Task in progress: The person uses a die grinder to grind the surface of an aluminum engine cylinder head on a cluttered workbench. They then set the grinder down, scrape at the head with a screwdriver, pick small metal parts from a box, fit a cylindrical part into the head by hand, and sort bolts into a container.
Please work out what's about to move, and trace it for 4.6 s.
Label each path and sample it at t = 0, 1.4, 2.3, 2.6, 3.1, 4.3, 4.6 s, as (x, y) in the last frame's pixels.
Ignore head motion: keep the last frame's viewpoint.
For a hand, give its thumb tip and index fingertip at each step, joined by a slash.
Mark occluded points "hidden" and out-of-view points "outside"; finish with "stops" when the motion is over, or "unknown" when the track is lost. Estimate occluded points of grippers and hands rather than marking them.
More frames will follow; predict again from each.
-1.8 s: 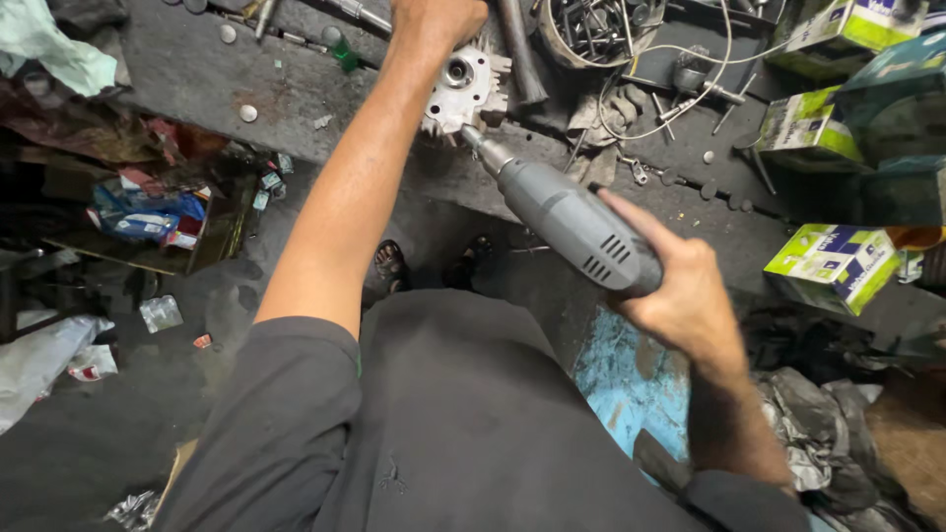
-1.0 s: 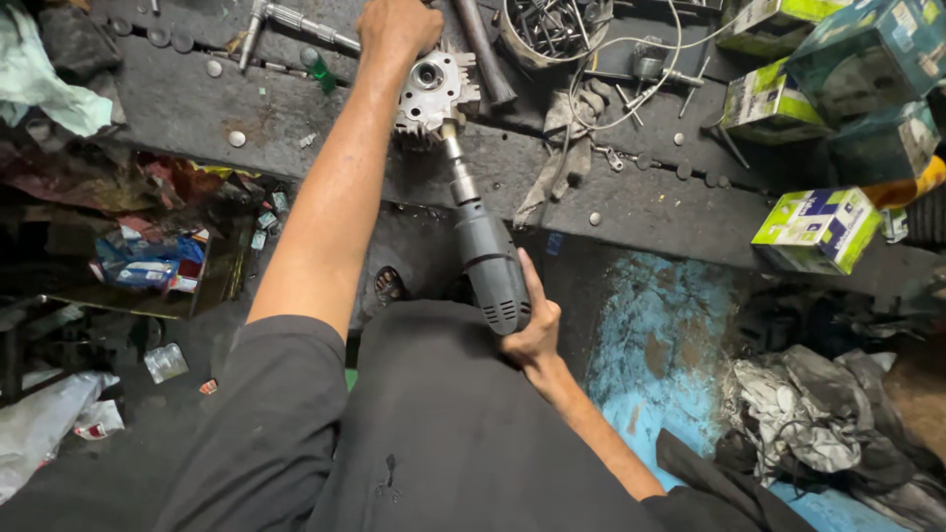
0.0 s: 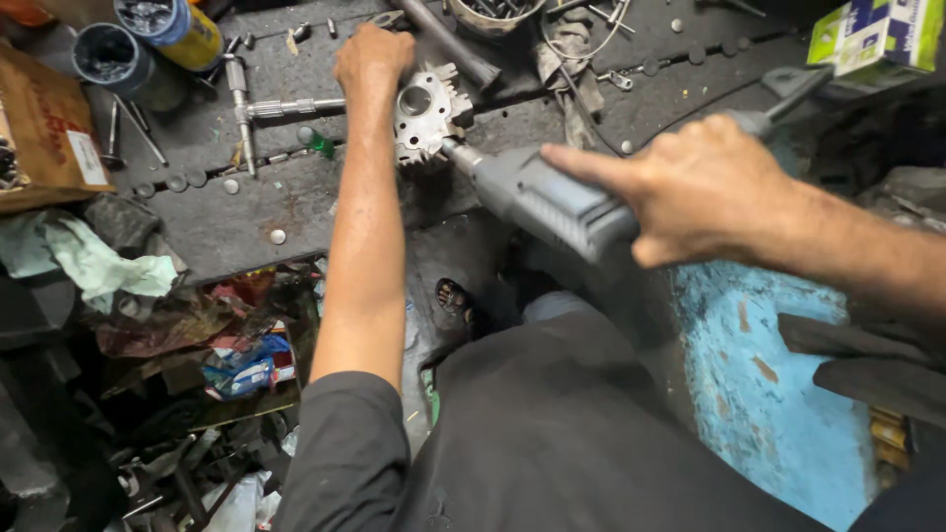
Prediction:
gray electric die grinder: (544, 195) (518, 250) (510, 250) (517, 252) (558, 205) (520, 233) (509, 245)
right hand: (657, 236)/(561, 150) (580, 302)/(552, 215) (554, 296)/(545, 224) (561, 303)/(550, 228) (622, 249)/(577, 158) (541, 302)/(551, 225) (547, 305)/(542, 221)

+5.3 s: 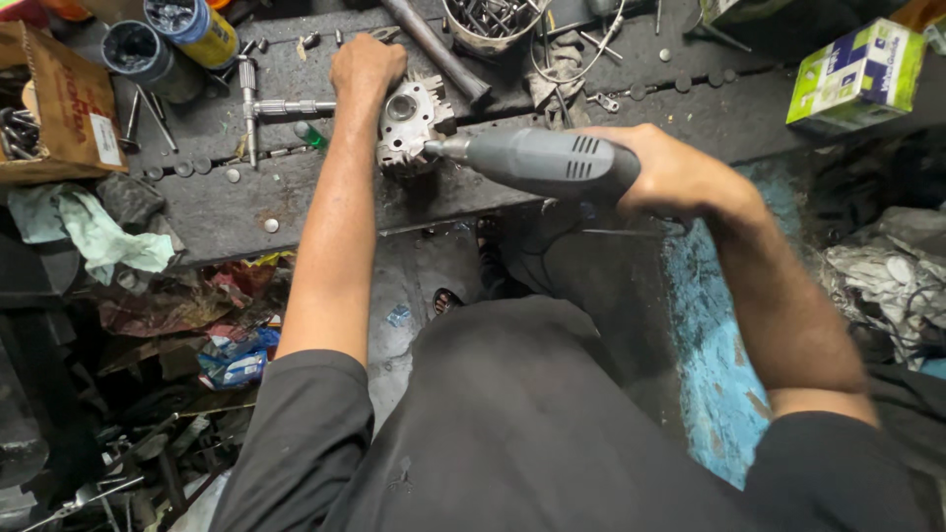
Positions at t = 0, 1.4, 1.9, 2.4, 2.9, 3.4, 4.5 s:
gray electric die grinder: (540, 160) (516, 162) (597, 235) (523, 240) (515, 235) (530, 206) (488, 256)
right hand: (613, 226)/(558, 152) (598, 224)/(539, 128) (654, 307)/(620, 209) (555, 320)/(561, 231) (567, 300)/(550, 207) (591, 272)/(562, 187) (534, 321)/(530, 240)

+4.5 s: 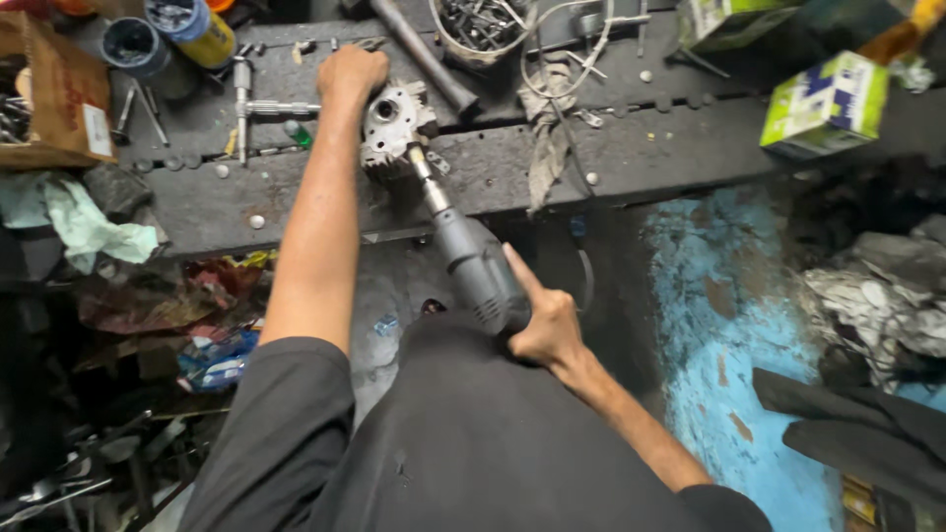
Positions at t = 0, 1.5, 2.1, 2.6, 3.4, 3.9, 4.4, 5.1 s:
gray electric die grinder: (473, 263) (400, 194) (525, 257) (592, 228) (608, 195) (642, 107) (638, 101) (647, 116)
aluminum cylinder head with intake pipe: (393, 124) (417, 185) (400, 187) (454, 169) (433, 186) (416, 184) (387, 210) (476, 266)
left hand: (378, 53)/(361, 59) (335, 187)/(336, 173) (321, 197)/(342, 183) (423, 143)/(427, 118) (440, 195)/(449, 144) (427, 200)/(438, 150) (394, 186)/(394, 168) (451, 237)/(481, 232)
right hand: (516, 329)/(514, 248) (451, 244)/(423, 177) (551, 319)/(564, 251) (580, 309)/(623, 243) (601, 277)/(644, 217) (644, 186)/(665, 116) (622, 177)/(645, 118) (503, 340)/(512, 233)

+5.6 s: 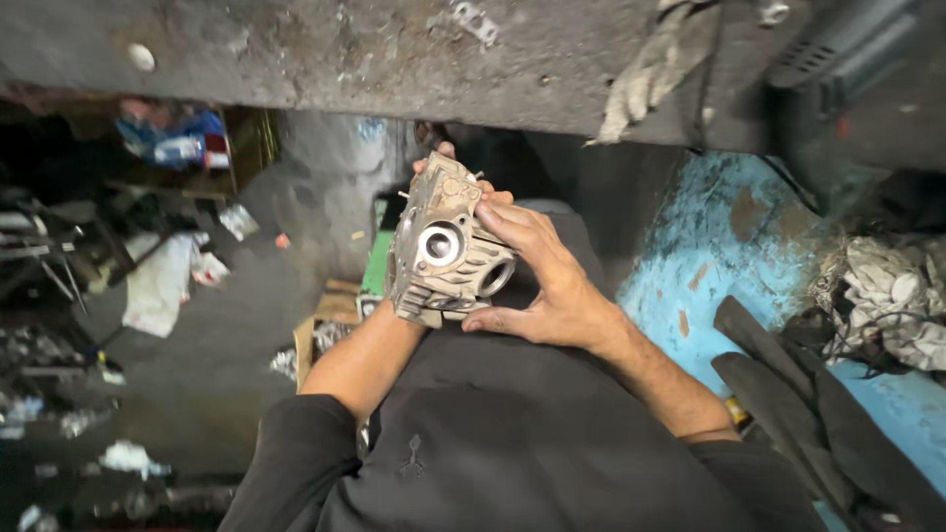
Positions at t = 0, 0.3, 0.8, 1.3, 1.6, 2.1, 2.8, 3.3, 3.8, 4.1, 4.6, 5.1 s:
aluminum cylinder head with intake pipe: (448, 244) (435, 235) (438, 231) (471, 109) (521, 104) (529, 128) (535, 115) (546, 94) stops
green-handled screwdriver: outside outside outside outside outside outside outside outside outside (724, 4) outside outside
left hand: (433, 200)/(470, 207) (414, 206)/(450, 206) (376, 153)/(414, 157) (364, 85)/(411, 58) (460, 105)/(492, 62) (485, 147)/(504, 104) (488, 149)/(502, 103) (516, 160)/(505, 49) outside outside (529, 197)/(465, 51) (551, 193)/(499, 96)
right hand: (472, 329)/(484, 213) (475, 324)/(471, 216) (509, 289)/(502, 207) (615, 100)/(616, 50) (578, 131)/(589, 59) (569, 213)/(580, 79) (591, 167)/(568, 49) (595, 99)/outside (606, 112)/(597, 12) (686, 95)/outside outside outside/(823, 59)

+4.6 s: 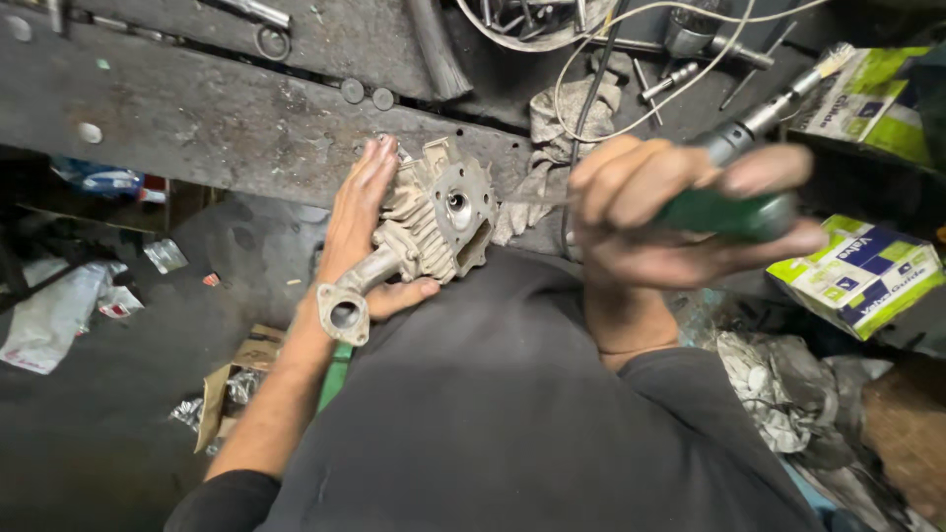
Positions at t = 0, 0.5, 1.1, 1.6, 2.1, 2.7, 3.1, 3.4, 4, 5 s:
aluminum cylinder head with intake pipe: (438, 214) (436, 217) (439, 217) (437, 217) (444, 211) (442, 215) (441, 215) (418, 224) (444, 212) (415, 218)
green-handled screwdriver: (709, 211) (617, 195) (673, 199) (600, 176) (683, 227) (628, 243) (679, 282) (753, 264) (653, 203) (712, 208)
left hand: (436, 282)/(388, 163) (452, 282)/(414, 201) (452, 295)/(413, 207) (453, 307)/(415, 217) (458, 306)/(415, 217) (460, 291)/(419, 207) (457, 275)/(417, 193) (403, 270)/(373, 198) (455, 234)/(410, 169) (329, 238)/(276, 176)
right hand: (825, 253)/(737, 181) (768, 210)/(618, 227) (743, 217)/(618, 241) (678, 200)/(590, 222) (652, 213)/(598, 230) (556, 233)/(569, 238) (645, 278)/(607, 260) (826, 302)/(700, 247) (640, 177)/(634, 174) (669, 201)/(685, 169)

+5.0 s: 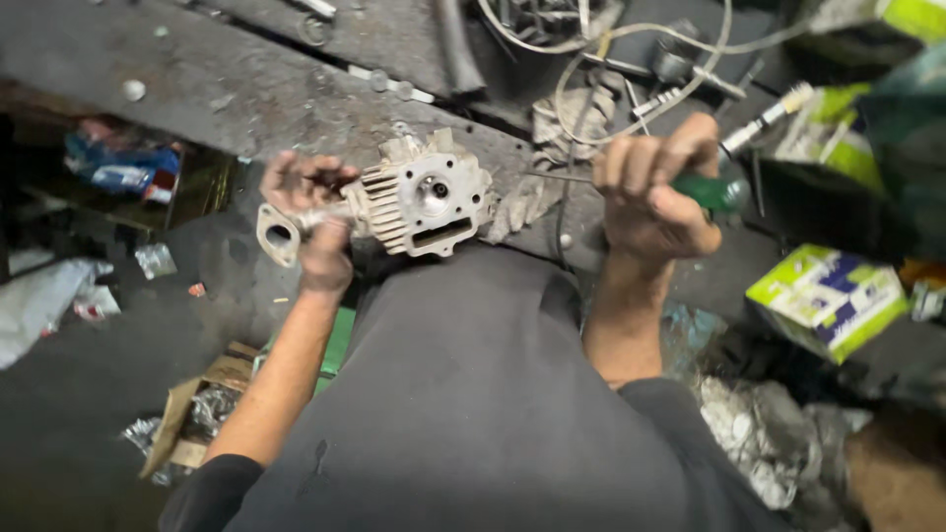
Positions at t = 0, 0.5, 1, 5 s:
aluminum cylinder head with intake pipe: (423, 198) (394, 205) (375, 179) (280, 14)
green-handled screwdriver: (695, 191) (668, 175) (616, 158) hidden
left hand: (337, 217)/(295, 157) (252, 174)/(255, 156) (208, 139)/(192, 139) (311, 4)/outside
right hand: (657, 195)/(671, 169) (641, 183)/(652, 147) (657, 134)/(611, 119) unknown

